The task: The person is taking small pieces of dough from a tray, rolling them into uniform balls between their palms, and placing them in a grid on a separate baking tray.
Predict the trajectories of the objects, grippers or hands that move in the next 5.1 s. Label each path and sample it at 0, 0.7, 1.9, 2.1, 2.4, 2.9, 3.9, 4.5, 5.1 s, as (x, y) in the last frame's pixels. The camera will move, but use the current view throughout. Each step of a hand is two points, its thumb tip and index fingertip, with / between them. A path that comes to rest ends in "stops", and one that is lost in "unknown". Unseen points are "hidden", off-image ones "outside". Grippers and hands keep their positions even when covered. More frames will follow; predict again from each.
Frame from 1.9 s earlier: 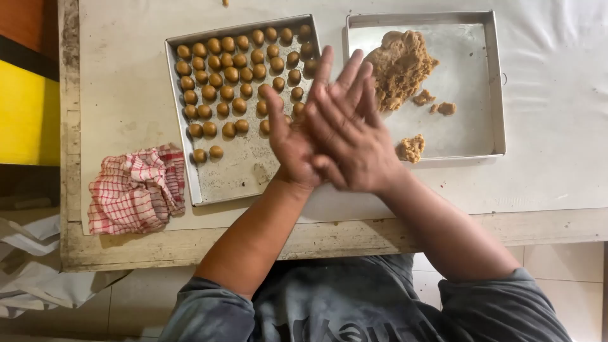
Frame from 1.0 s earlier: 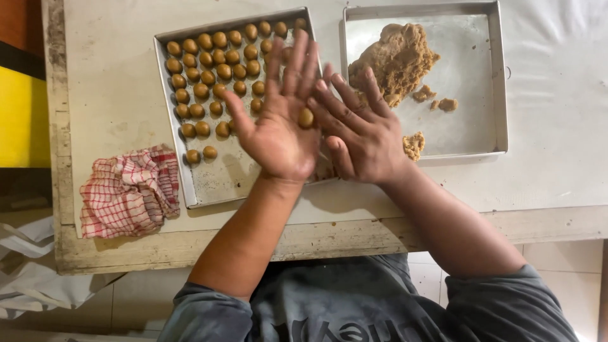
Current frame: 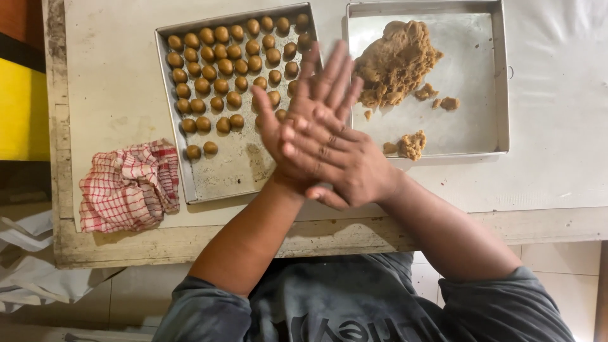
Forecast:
small round brown dough ball: hidden (301, 135) hidden hidden hidden hidden (317, 122) hidden hidden
left hand: (252, 82)/(316, 42) (226, 81)/(284, 28) (236, 82)/(296, 37) (254, 85)/(325, 46) (254, 88)/(318, 48) (263, 90)/(334, 53) (239, 87)/(312, 41) (242, 87)/(298, 43) (252, 87)/(311, 48)
right hand: (309, 194)/(283, 151) (335, 183)/(301, 155) (323, 191)/(300, 166) (325, 153)/(303, 117) (307, 200)/(286, 162) (319, 173)/(297, 122) (342, 152)/(320, 110) (324, 189)/(297, 161) (318, 176)/(295, 131)

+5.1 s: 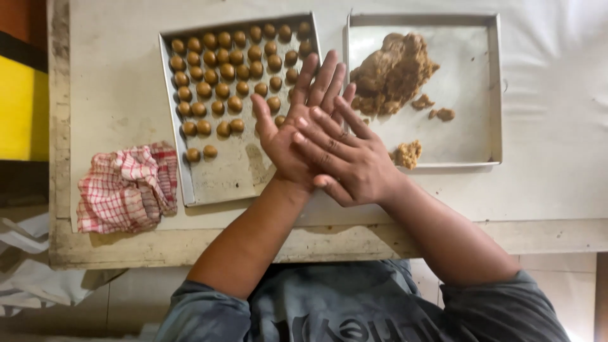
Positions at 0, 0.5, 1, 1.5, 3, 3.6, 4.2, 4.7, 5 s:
left hand: (254, 94)/(312, 58) (240, 98)/(299, 52) (241, 102)/(297, 57) (237, 104)/(296, 59) (257, 90)/(317, 50) (251, 97)/(312, 56) (256, 98)/(314, 59) (239, 100)/(292, 54) (238, 104)/(294, 59)
right hand: (316, 183)/(295, 138) (328, 158)/(307, 124) (324, 170)/(301, 133) (317, 168)/(301, 134) (338, 163)/(323, 132) (331, 171)/(316, 146) (323, 196)/(304, 157) (340, 177)/(317, 155) (338, 163)/(320, 136)

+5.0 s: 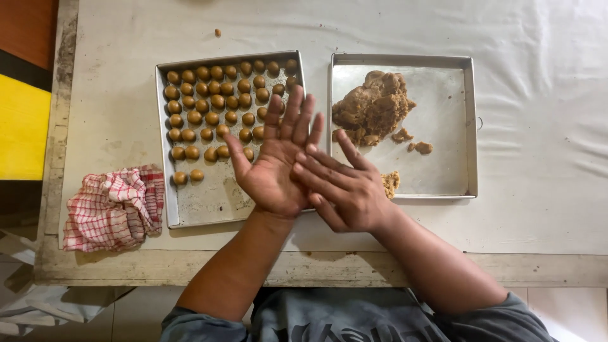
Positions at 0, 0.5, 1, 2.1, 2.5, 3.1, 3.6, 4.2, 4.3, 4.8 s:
left hand: (222, 134)/(276, 96) (233, 134)/(283, 99) (231, 129)/(287, 97) (254, 127)/(316, 100) (246, 126)/(308, 97) (235, 136)/(291, 103) (211, 136)/(260, 95) (224, 138)/(278, 103) (227, 138)/(282, 104) (230, 139)/(284, 106)
right hand: (313, 195)/(296, 169) (295, 236)/(271, 203) (314, 206)/(294, 181) (294, 245)/(277, 206) (304, 210)/(281, 177) (305, 207)/(292, 180) (308, 206)/(294, 186) (306, 195)/(293, 171) stops

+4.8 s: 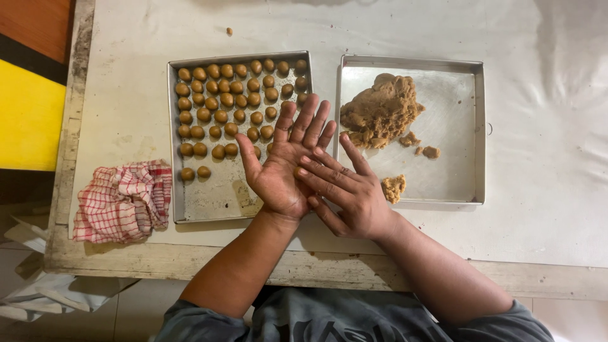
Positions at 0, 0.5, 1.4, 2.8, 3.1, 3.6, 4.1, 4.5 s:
left hand: (238, 137)/(293, 106) (235, 138)/(290, 105) (238, 141)/(297, 107) (261, 141)/(326, 114) (262, 137)/(326, 108) (231, 132)/(283, 94) (259, 137)/(313, 109) (250, 134)/(304, 105)
right hand: (312, 195)/(299, 173) (313, 193)/(301, 175) (313, 197)/(301, 172) (315, 193)/(303, 169) (313, 190)/(301, 165) (308, 224)/(288, 198) (305, 224)/(284, 187) (309, 225)/(289, 196)

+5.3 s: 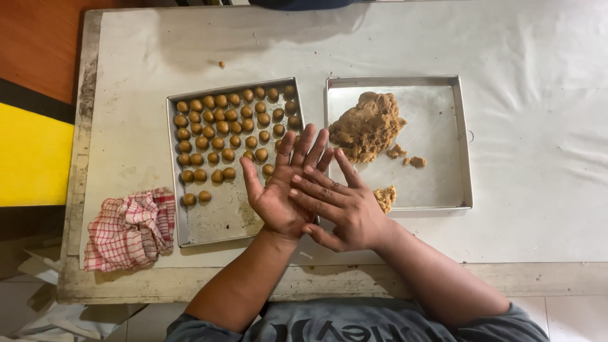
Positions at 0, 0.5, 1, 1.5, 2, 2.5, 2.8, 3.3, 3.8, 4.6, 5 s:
left hand: (240, 161)/(291, 131) (224, 158)/(267, 124) (245, 153)/(294, 131) (250, 148)/(292, 128) (265, 147)/(299, 129) (239, 156)/(287, 129) (256, 157)/(309, 134) (243, 158)/(298, 128) (239, 161)/(293, 131) (239, 163)/(286, 132) (256, 157)/(312, 136)
right hand: (304, 228)/(288, 195) (296, 243)/(279, 215) (301, 229)/(282, 194) (298, 225)/(280, 188) (315, 193)/(304, 154) (309, 210)/(299, 172) (296, 254)/(278, 206) (298, 230)/(285, 187) (303, 227)/(290, 190) (305, 221)/(286, 185) (306, 214)/(291, 183)

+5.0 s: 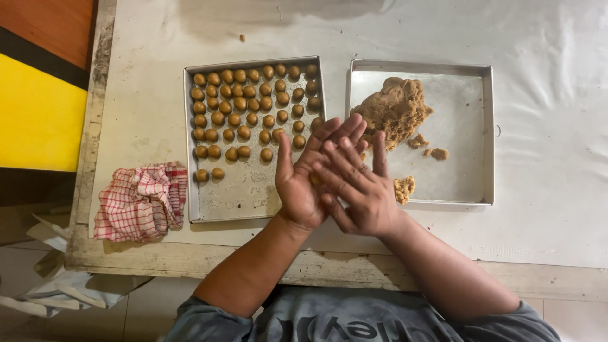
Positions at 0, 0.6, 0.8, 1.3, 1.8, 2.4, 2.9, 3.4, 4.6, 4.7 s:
small round brown dough ball: (316, 178) (343, 180) (324, 193) (240, 167) (258, 178) hidden hidden (321, 183) hidden hidden
left hand: (275, 138)/(336, 118) (333, 196)/(335, 164) (329, 210)/(324, 184) (244, 176)/(233, 166) (258, 184)/(253, 175) (313, 189)/(323, 178) (365, 163)/(375, 142) (417, 171)/(422, 150) (381, 140)/(385, 118) (380, 136)/(381, 119)
right hand: (324, 199)/(311, 167) (338, 185)/(343, 172) (321, 195)/(325, 186) (329, 190)/(321, 181) (344, 177)/(326, 180) (376, 176)/(358, 182) (384, 138)/(392, 110) (421, 128)/(430, 103) (384, 137)/(383, 132) (384, 140)/(381, 132)

